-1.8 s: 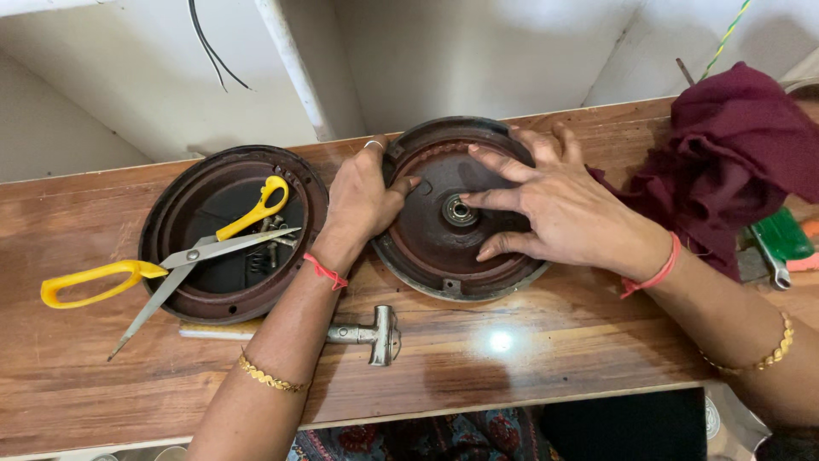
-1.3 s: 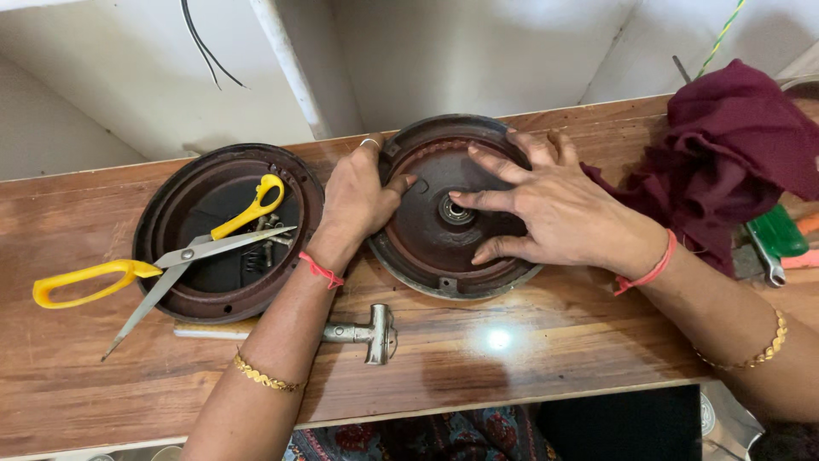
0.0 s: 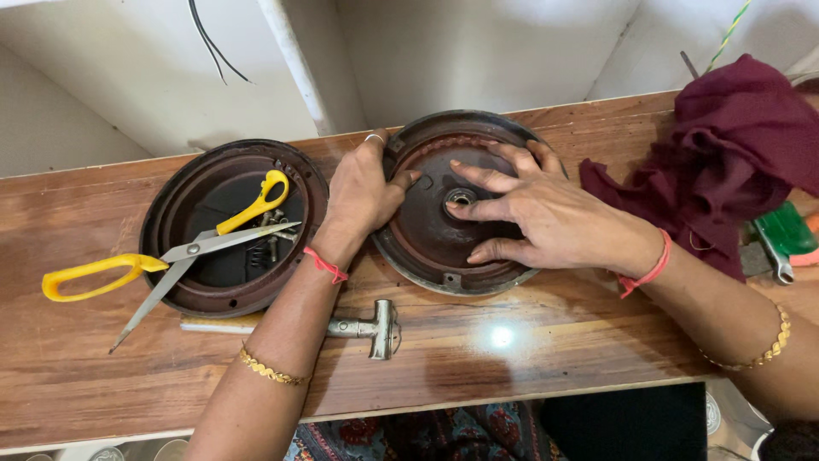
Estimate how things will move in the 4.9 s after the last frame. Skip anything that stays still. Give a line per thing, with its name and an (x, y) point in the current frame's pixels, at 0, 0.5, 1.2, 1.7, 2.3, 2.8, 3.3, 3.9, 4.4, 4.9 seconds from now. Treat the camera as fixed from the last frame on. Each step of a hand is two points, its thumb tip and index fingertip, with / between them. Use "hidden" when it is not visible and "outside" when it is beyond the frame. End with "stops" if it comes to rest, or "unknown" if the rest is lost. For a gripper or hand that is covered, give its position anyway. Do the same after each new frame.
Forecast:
right hand: (479, 264)/(453, 214) (482, 261)/(465, 225) (485, 261)/(450, 217) (486, 237)/(464, 178) (472, 255)/(467, 199) (481, 274)/(456, 223) (473, 259)/(473, 203) (483, 263)/(451, 204) (480, 261)/(454, 219) (489, 258)/(461, 198)

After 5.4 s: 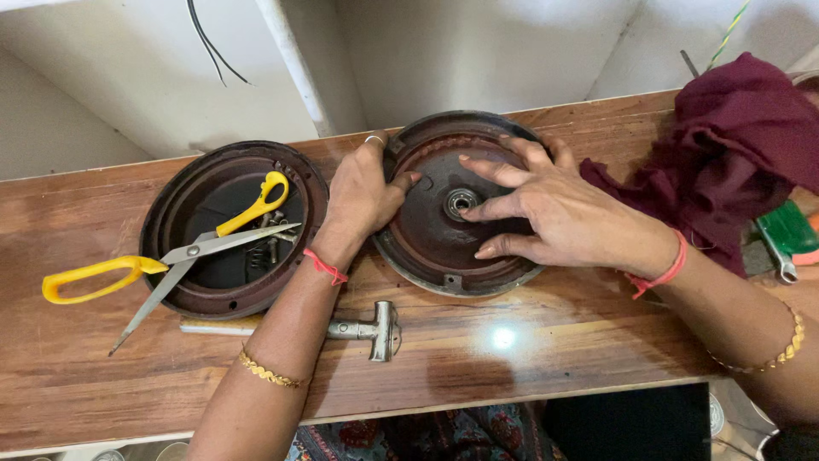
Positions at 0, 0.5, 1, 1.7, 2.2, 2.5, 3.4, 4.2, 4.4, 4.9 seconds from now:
maroon cloth: (728, 154) (728, 154) (728, 154) (728, 154) (728, 154) (728, 154) (728, 154) (728, 154) (728, 154) (705, 207)
right hand: (490, 260)/(466, 219) (476, 258)/(466, 197) (481, 243)/(453, 217) (517, 225)/(467, 198) (516, 228)/(460, 222) (509, 220)/(464, 203) (527, 220)/(476, 212) (520, 226)/(466, 204) (524, 234)/(462, 215) (619, 178)/(622, 132)

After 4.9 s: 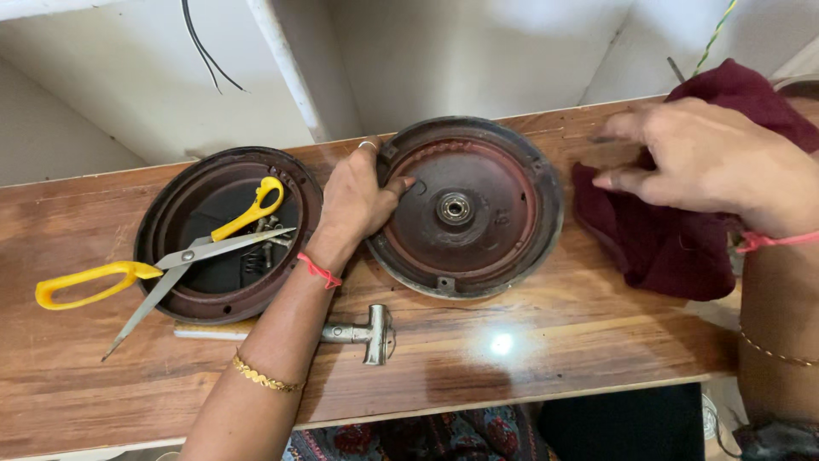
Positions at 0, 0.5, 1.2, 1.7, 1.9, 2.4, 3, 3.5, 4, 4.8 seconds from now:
maroon cloth: (691, 205) (697, 169) (667, 177) (662, 198) (653, 204) (664, 203) (649, 220) (615, 264) (604, 274) (621, 280)
right hand: (606, 178)/(609, 132) (596, 214)/(603, 179) (566, 188)/(571, 159) (558, 221)/(550, 205) (579, 228)/(546, 217) (579, 251)/(543, 239) (554, 266)/(534, 252) (463, 297)/(447, 293) (562, 285)/(529, 275) (452, 286)/(447, 277)

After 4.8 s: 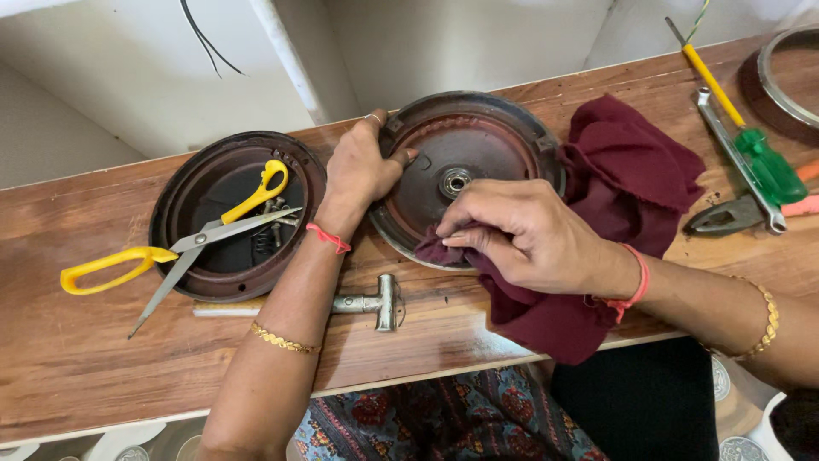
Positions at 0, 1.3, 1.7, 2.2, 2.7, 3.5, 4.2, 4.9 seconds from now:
round metal motor cover with central bearing: (463, 181) (459, 180) (449, 175) (443, 173) (454, 166) (450, 166) (452, 171) (455, 171)
maroon cloth: (610, 215) (629, 158) (634, 146) (642, 142) (648, 130) (614, 169) (616, 165) (608, 186)
left hand: (414, 152)/(385, 116) (422, 175)/(351, 126) (394, 175)/(358, 102) (381, 170)/(348, 164) (385, 131)/(354, 112) (383, 129)/(377, 111) (389, 126)/(379, 105) (391, 130)/(382, 104)
right hand: (453, 247)/(447, 238) (633, 106)/(607, 99) (564, 120)/(544, 95) (559, 113)/(551, 89) (554, 152)/(534, 137) (529, 206)/(505, 217) (481, 238)/(458, 241) (577, 174)/(541, 166)

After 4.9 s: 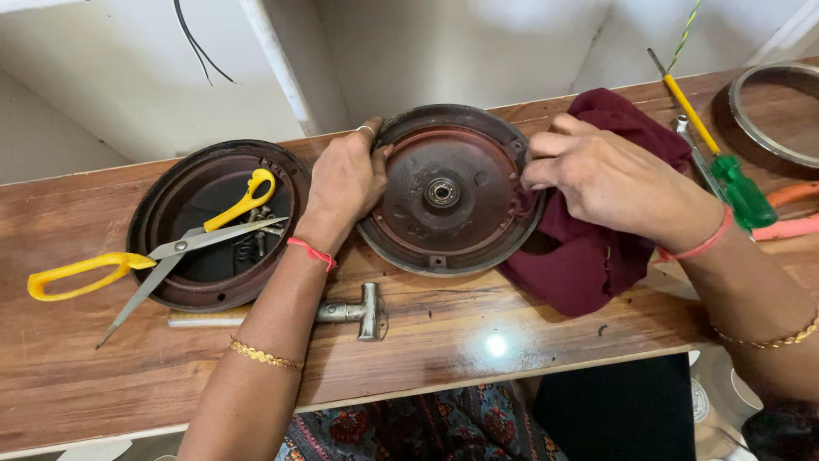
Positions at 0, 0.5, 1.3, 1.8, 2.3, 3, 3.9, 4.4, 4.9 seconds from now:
maroon cloth: (599, 211) (598, 202) (597, 209) (619, 229) (602, 244) (599, 228) (585, 224) (599, 203) (589, 217)
left hand: (385, 147)/(377, 121) (385, 145)/(377, 121) (383, 146)/(374, 123) (401, 145)/(350, 115) (388, 190)/(346, 126) (383, 198)/(350, 168) (367, 163)/(360, 120) (379, 160)/(373, 116) (378, 162)/(377, 119)
right hand: (568, 199)/(533, 189) (538, 199)/(523, 192) (443, 255)/(441, 254) (590, 142)/(581, 133) (553, 139)/(561, 127) (578, 115)/(577, 100) (527, 174)/(519, 163) (530, 254)/(495, 220) (516, 259)/(507, 252)

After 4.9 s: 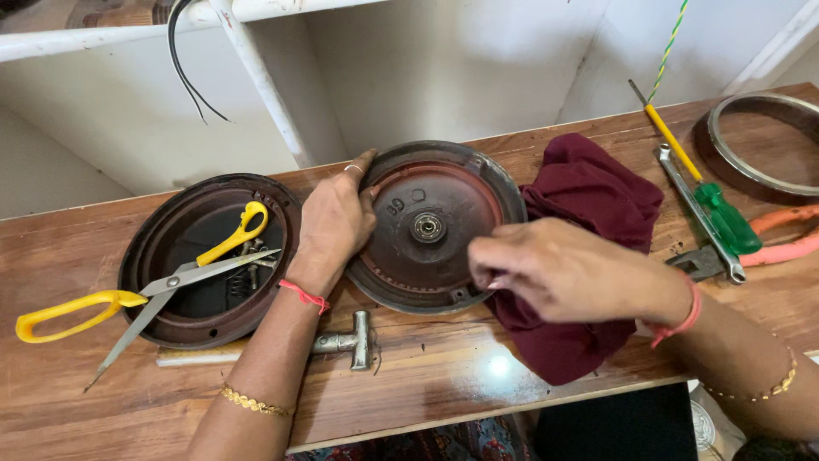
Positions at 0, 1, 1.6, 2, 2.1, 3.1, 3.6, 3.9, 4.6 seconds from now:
maroon cloth: (576, 243) (585, 243) (559, 240) (560, 241) (563, 241) (563, 250) (570, 249) (574, 248) (579, 263)
right hand: (507, 285)/(498, 278) (606, 150)/(617, 118) (488, 168)/(508, 157) (495, 176)/(514, 156) (494, 181)/(516, 165) (490, 174)/(470, 147) (503, 149)/(513, 146) (519, 138)/(507, 105) (522, 183)/(496, 166)

